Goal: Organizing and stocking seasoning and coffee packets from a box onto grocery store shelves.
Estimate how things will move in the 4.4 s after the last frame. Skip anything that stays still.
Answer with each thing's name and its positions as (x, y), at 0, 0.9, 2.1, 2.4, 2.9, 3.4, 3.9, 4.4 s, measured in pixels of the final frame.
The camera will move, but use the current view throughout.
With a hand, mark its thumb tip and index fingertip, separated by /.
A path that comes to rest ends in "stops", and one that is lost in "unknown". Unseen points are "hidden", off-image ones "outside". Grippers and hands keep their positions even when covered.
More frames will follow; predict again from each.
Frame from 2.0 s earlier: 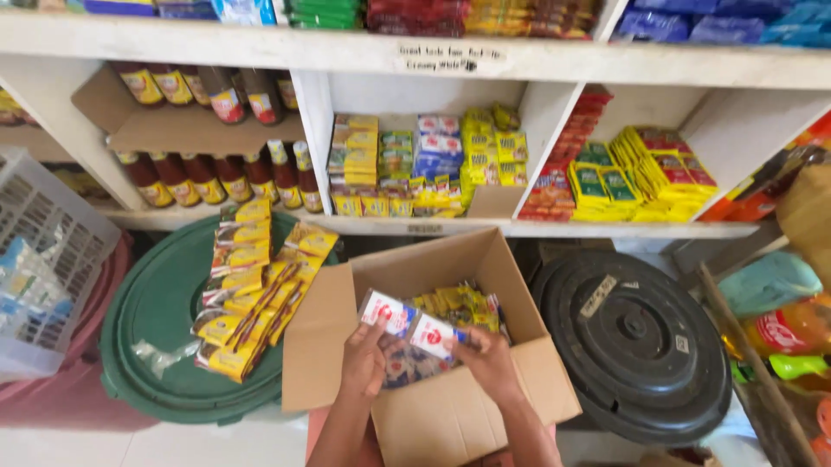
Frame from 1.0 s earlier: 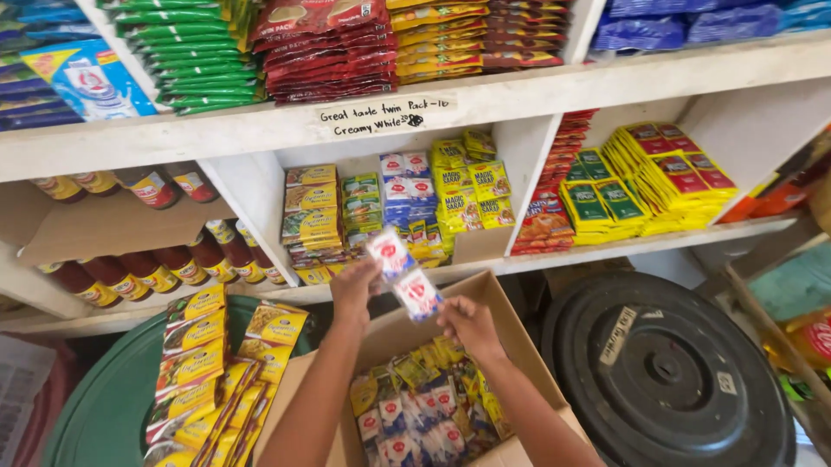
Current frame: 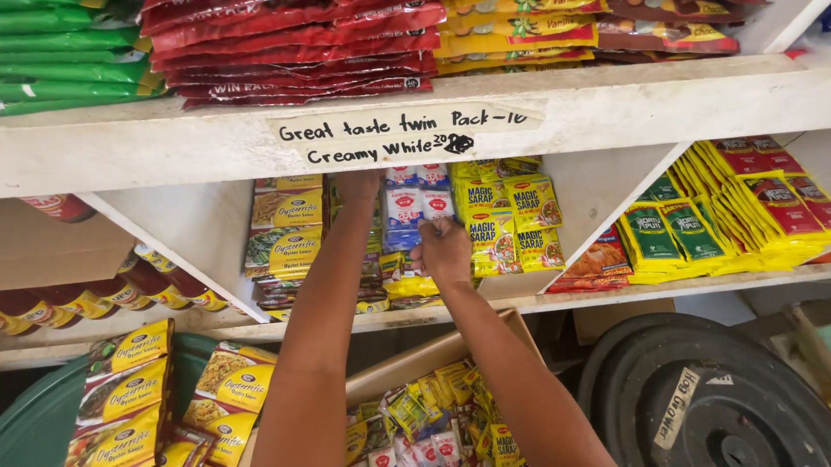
left hand: (385, 162)/(365, 146) (363, 270)/(355, 264) outside outside outside outside outside/(421, 462) outside
right hand: (420, 222)/(418, 231) (422, 319)/(419, 327) outside outside outside outside outside outside

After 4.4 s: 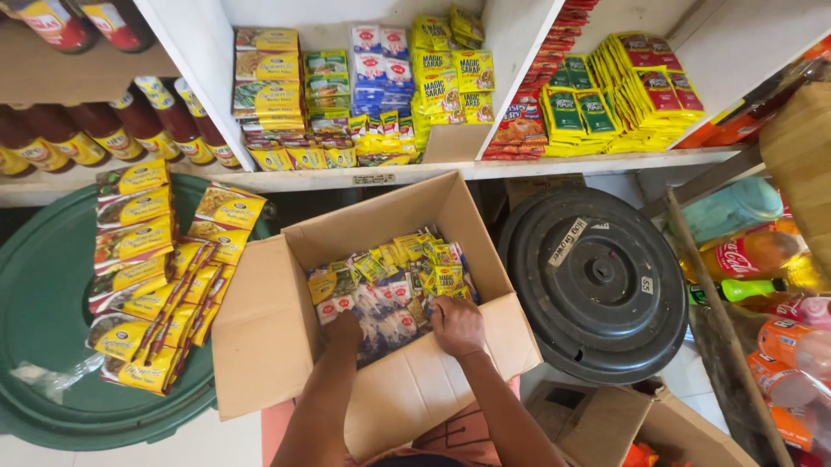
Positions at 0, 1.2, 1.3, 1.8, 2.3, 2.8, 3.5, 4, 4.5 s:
white and blue seasoning sachet strip: hidden (374, 300) (380, 299) (397, 309) (394, 291) (386, 290) (376, 298) (390, 278) (360, 264)
left hand: (361, 328)/(355, 320) (363, 292)/(363, 270) (362, 292)/(364, 275) (375, 285)/(385, 300) (373, 301)/(372, 293) (360, 318)/(355, 313) (369, 303)/(370, 300) (363, 278)/(382, 296) (340, 265)/(343, 261)
right hand: (435, 307)/(434, 305) (387, 299)/(381, 297) (389, 298)/(386, 297) (406, 304)/(407, 298) (405, 297)/(410, 286) (408, 295)/(407, 290) (409, 288)/(411, 277) (402, 289)/(403, 289) (394, 290)/(393, 288)

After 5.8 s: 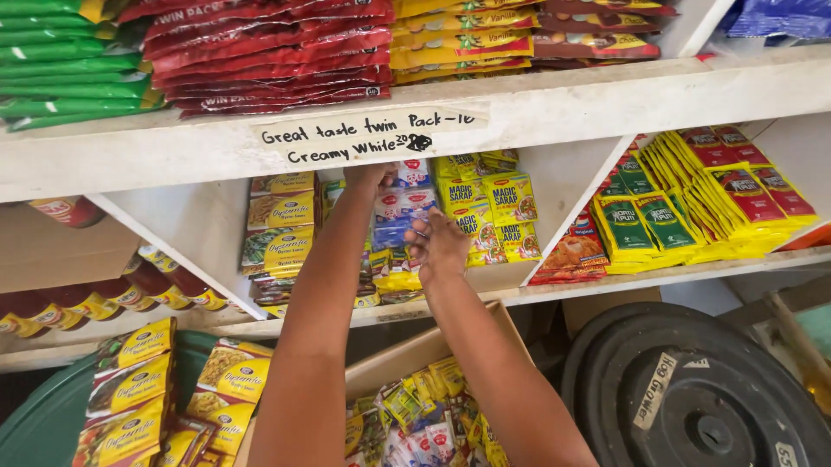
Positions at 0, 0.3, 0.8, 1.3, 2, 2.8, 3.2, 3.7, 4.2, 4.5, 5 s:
white and blue seasoning sachet strip: (414, 189) (419, 192) (419, 195) (418, 189) (413, 169) stops
left hand: (395, 157)/(388, 152) (397, 146)/(389, 142) (410, 185)/(407, 172) (426, 209)/(426, 179) (413, 185)/(403, 151) outside (389, 464)/(391, 458) outside outside/(390, 462) outside (410, 462)/(410, 454)
right hand: (434, 212)/(429, 210) (425, 222)/(418, 220) (412, 267)/(405, 252) (400, 286)/(394, 273) (405, 342)/(400, 330) outside/(451, 462) outside/(450, 466) outside/(447, 466) outside outside outside

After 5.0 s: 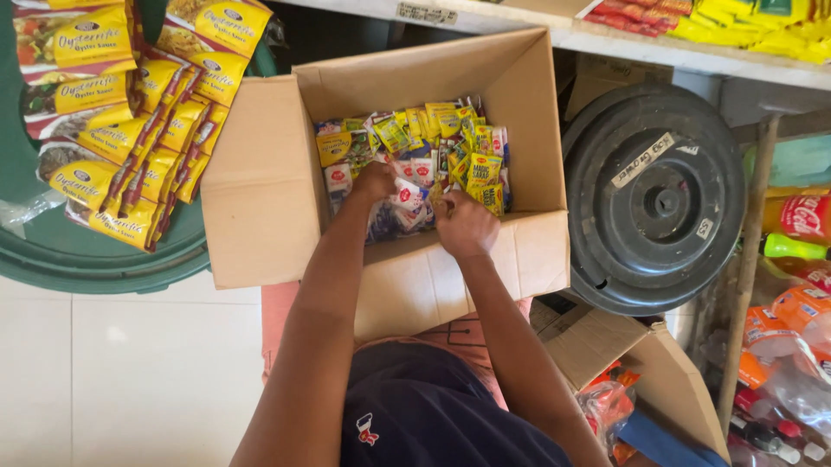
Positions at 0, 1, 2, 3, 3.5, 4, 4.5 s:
white and blue seasoning sachet strip: (406, 196) (415, 185) (427, 150) outside outside outside hidden
left hand: (392, 189)/(392, 183) (408, 181)/(410, 171) (432, 169)/(431, 162) outside outside outside outside
right hand: (440, 203)/(445, 201) (442, 195)/(456, 173) (443, 164)/(447, 160) outside outside outside outside

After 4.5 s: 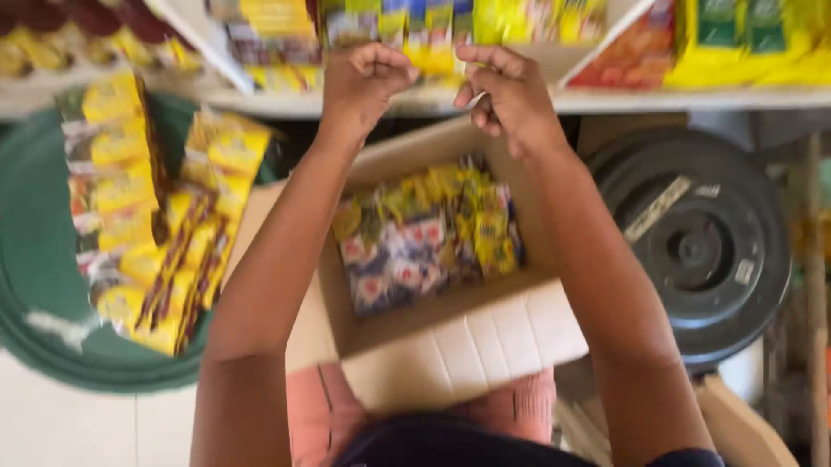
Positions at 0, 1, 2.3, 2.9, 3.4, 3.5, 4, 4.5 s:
white and blue seasoning sachet strip: hidden hidden (397, 162) outside outside outside outside outside
left hand: (412, 73)/(404, 69) (401, 262)/(404, 260) (385, 171)/(386, 164) outside outside outside outside (410, 51)/(405, 43)
right hand: (475, 71)/(462, 58) (435, 275)/(428, 269) (421, 165)/(416, 166) outside outside outside outside (516, 55)/(504, 23)

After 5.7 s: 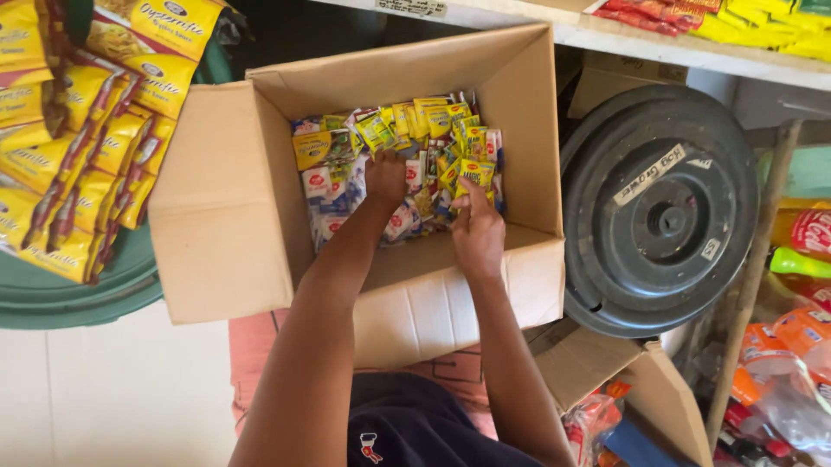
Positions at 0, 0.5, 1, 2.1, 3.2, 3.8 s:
white and blue seasoning sachet strip: (409, 175) (412, 176) (400, 191) (391, 231) (430, 208) (406, 208)
left hand: (403, 182)/(400, 163) (410, 174)/(410, 164) (397, 187)/(398, 181) (349, 201)/(346, 190) (403, 189)/(401, 179) (385, 240)/(382, 223)
right hand: (469, 207)/(463, 178) (465, 195)/(457, 177) (444, 208)/(448, 179) (432, 260)/(445, 254) (462, 230)/(465, 220) (437, 229)/(440, 217)

